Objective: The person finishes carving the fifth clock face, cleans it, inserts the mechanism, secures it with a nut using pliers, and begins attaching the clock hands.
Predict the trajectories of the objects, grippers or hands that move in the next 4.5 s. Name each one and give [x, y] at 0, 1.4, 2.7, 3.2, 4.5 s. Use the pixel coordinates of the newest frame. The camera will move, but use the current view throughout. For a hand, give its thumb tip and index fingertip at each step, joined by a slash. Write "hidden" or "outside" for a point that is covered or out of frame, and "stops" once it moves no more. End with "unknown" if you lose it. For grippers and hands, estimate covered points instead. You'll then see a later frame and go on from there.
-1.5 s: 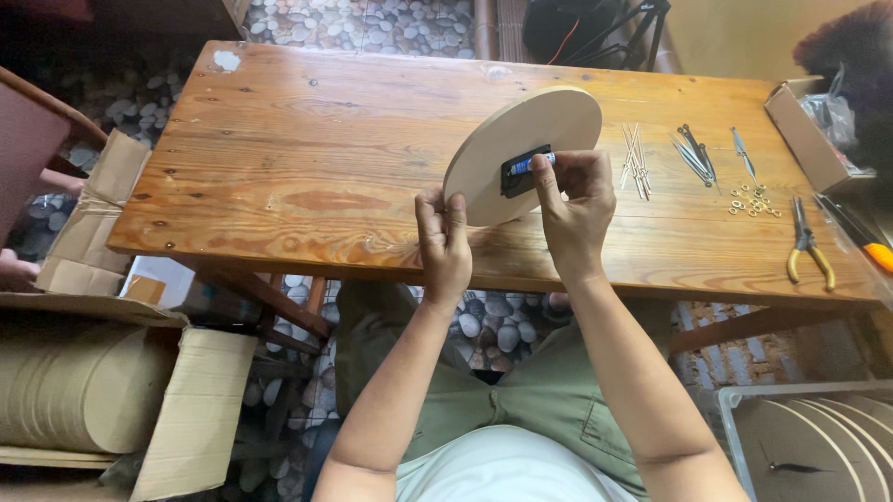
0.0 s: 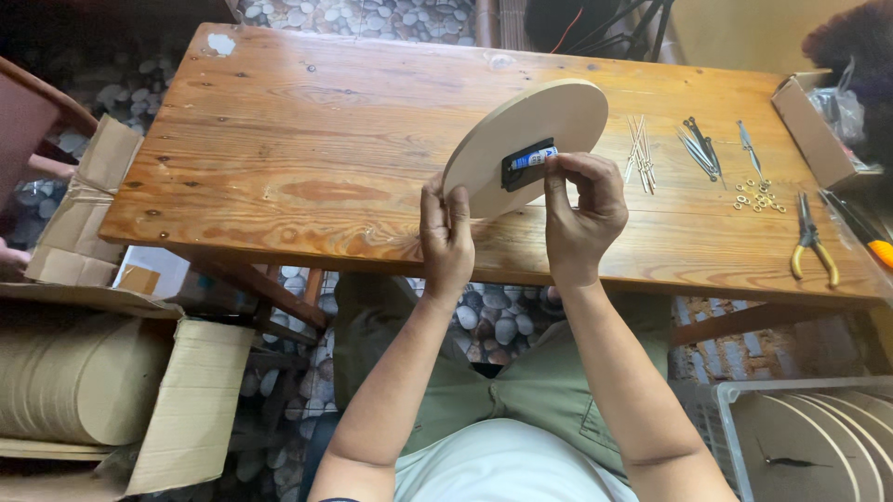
round wooden clock: [526, 148] [549, 191] [539, 159] [526, 163] [525, 168]
left hand: [460, 199]/[461, 182] [508, 237]/[525, 226] [482, 220]/[492, 186] [455, 194]/[467, 174] [451, 196]/[467, 178]
right hand: [552, 170]/[562, 168] [647, 189]/[626, 193] [625, 204]/[613, 201] [616, 204]/[603, 202] [613, 205]/[603, 203]

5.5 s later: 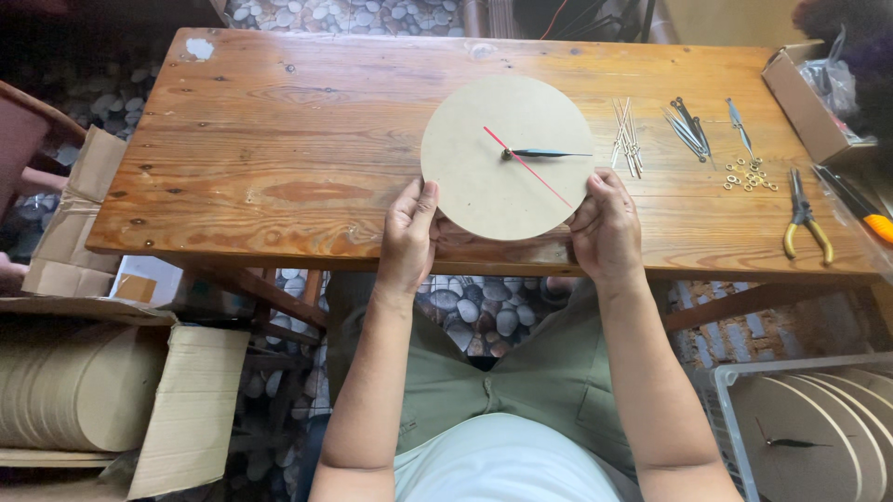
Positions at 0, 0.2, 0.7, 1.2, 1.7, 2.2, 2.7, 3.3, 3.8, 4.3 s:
round wooden clock: [507, 158] [507, 157] [507, 157] [508, 157] [508, 156] [508, 158] [507, 158] [506, 158] [528, 151] [537, 163]
left hand: [431, 188]/[449, 168] [432, 190]/[448, 166] [433, 188]/[447, 163] [430, 188]/[448, 168] [431, 187]/[445, 163] [432, 190]/[448, 167] [432, 190]/[446, 165] [429, 187]/[443, 162] [427, 211]/[416, 165] [497, 222]/[498, 199]
right hand: [602, 190]/[590, 189] [602, 192]/[590, 190] [603, 193]/[592, 190] [601, 191]/[589, 189] [601, 192]/[588, 191] [603, 193]/[590, 190] [603, 194]/[590, 192] [597, 188]/[586, 190] [622, 174]/[614, 180] [633, 174]/[625, 180]

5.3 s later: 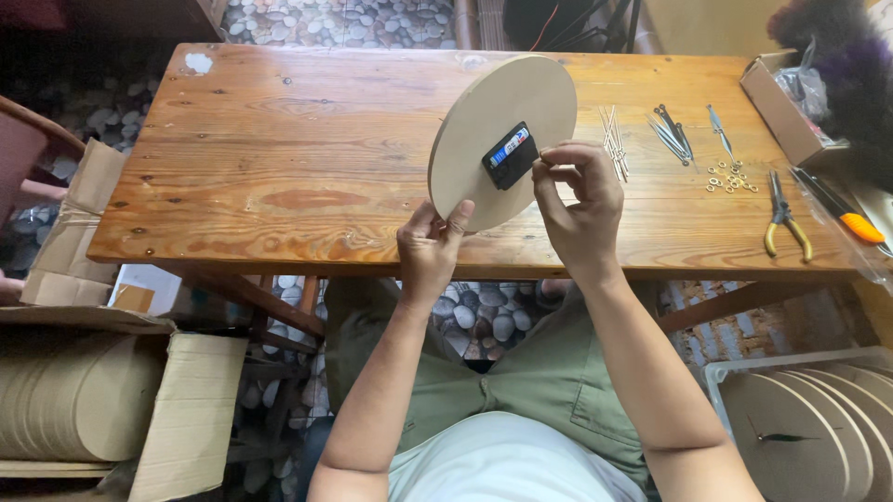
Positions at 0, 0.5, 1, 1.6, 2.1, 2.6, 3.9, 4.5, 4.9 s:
round wooden clock: [502, 145] [506, 150] [511, 153] [511, 156] [506, 151] [513, 153] [513, 143] [549, 182] [533, 188]
blue and white AA battery: [509, 146] [514, 153] [517, 157] [525, 162] [660, 129] [774, 139] stops
left hand: [467, 213]/[464, 209] [471, 214]/[468, 213] [479, 217]/[475, 221] [479, 221]/[471, 225] [473, 219]/[466, 221] [480, 221]/[472, 217] [478, 216]/[469, 206] [503, 227]/[519, 211] [488, 233]/[502, 212]
right hand: [542, 171]/[550, 164] [538, 158]/[546, 152] [539, 152]/[543, 149] [542, 159]/[544, 147] [666, 144]/[676, 140] [768, 138]/[782, 139] outside [661, 175]/[618, 173] [628, 200]/[610, 180]

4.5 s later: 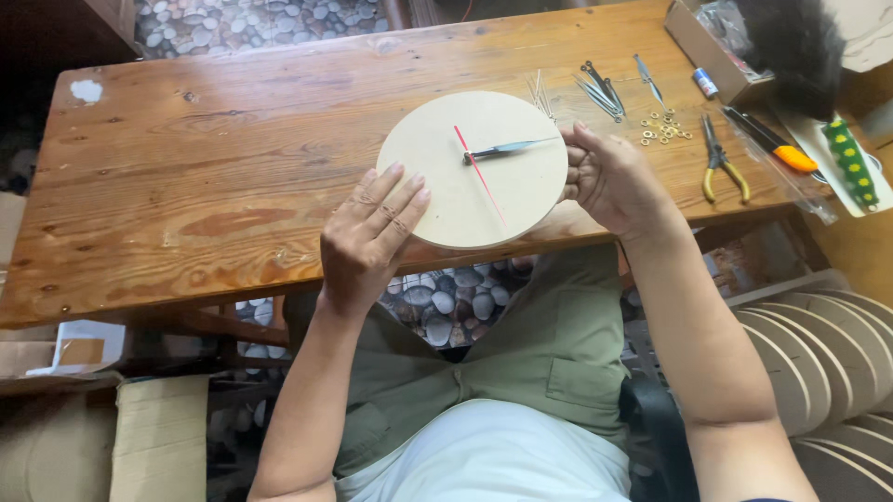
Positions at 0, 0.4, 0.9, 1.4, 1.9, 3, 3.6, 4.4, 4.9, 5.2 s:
round wooden clock: [472, 167] [460, 174] [446, 166] [395, 154] [398, 153] [378, 141] [375, 143] [368, 133] [361, 129] [317, 124]
black and purple feather duster: [793, 39] [793, 39] [793, 39] [793, 39] [740, 52] [419, 78] [328, 123] [314, 210] [320, 248] [287, 166]
left hand: [427, 224]/[437, 207] [415, 232]/[422, 210] [369, 189]/[390, 183] [334, 194]/[341, 172] [337, 193]/[340, 170] [319, 189]/[328, 168] [320, 189]/[331, 171] [357, 207]/[358, 212] [325, 190]/[327, 173] [290, 191]/[292, 174]
right hand: [588, 140]/[547, 144] [562, 170]/[543, 151] [539, 166]/[527, 145] [808, 95]/[853, 70] [812, 90]/[813, 78] [642, 140]/[634, 89] [607, 186]/[585, 136] [526, 252]/[485, 215] [486, 297]/[440, 267] [590, 233]/[572, 186]

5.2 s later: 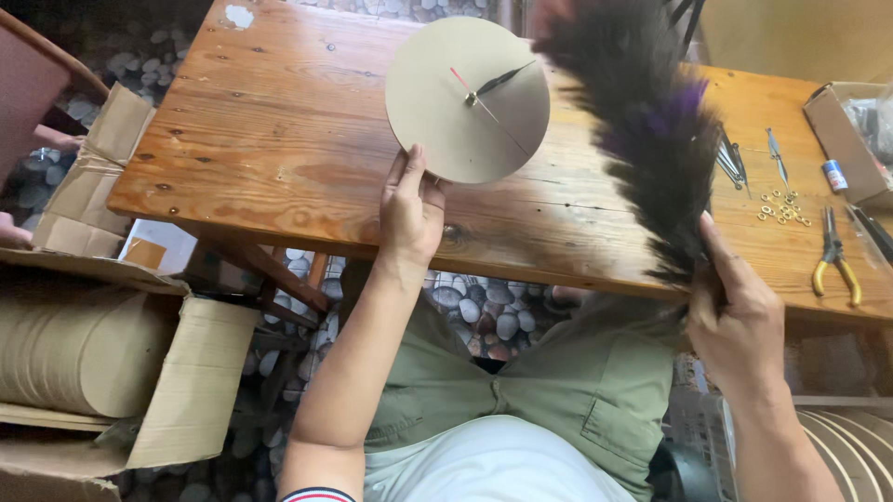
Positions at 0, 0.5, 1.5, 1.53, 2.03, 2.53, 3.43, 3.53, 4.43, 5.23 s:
round wooden clock: [467, 100] [455, 90] [477, 104] [478, 105] [454, 110] [396, 126] [355, 105] [357, 101] [375, 115] [311, 109]
black and purple feather duster: [659, 125] [658, 148] [579, 89] [579, 92] [648, 95] [517, 145] [497, 239] [477, 264] [543, 134] [531, 18]
left hand: [419, 156]/[424, 140] [408, 149]/[412, 133] [427, 153]/[431, 132] [427, 154]/[431, 134] [425, 170]/[431, 148] [442, 182]/[468, 173] [448, 157]/[449, 130] [419, 160]/[428, 157] [441, 145]/[459, 158] [388, 134]/[410, 132]
right hand: [710, 281]/[707, 230] [718, 287]/[718, 234] [691, 231]/[675, 181] [697, 219]/[686, 169] [660, 251]/[652, 239] [570, 282]/[564, 234] [594, 381]/[567, 316] [594, 398]/[564, 335] [591, 295]/[588, 235] [571, 133]/[553, 85]

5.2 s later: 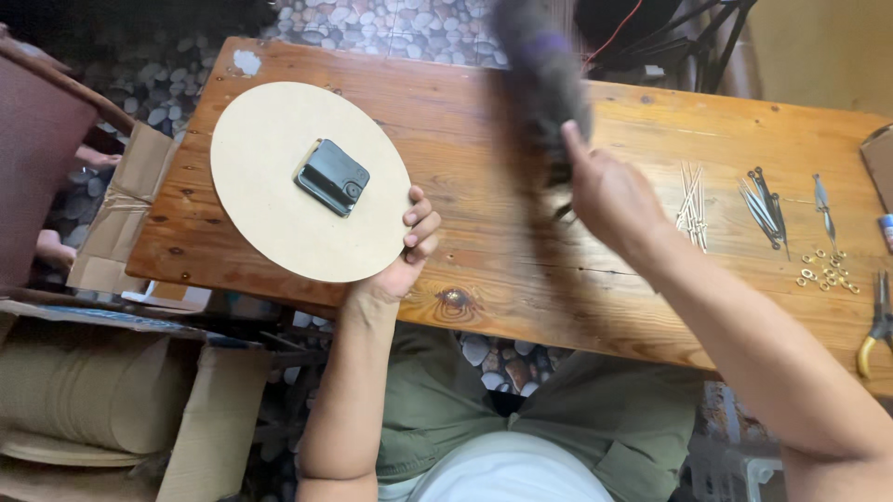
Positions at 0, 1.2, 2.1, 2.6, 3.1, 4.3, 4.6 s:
round wooden clock: [313, 181] [383, 149] [471, 142] [488, 139] [482, 157] [531, 198] [543, 193]
black and purple feather duster: [544, 70] [509, 198] [701, 138] [480, 212] [779, 148] outside outside
left hand: [392, 199]/[413, 200] [470, 184]/[445, 142] [391, 180]/[400, 179] [435, 200]/[430, 180] [412, 199]/[413, 198] [448, 223]/[458, 222] [463, 218]/[469, 219]
right hand: [587, 190]/[568, 138] [572, 342]/[558, 284] [700, 330]/[712, 270] [588, 349]/[570, 298] [820, 343]/[840, 279] unknown

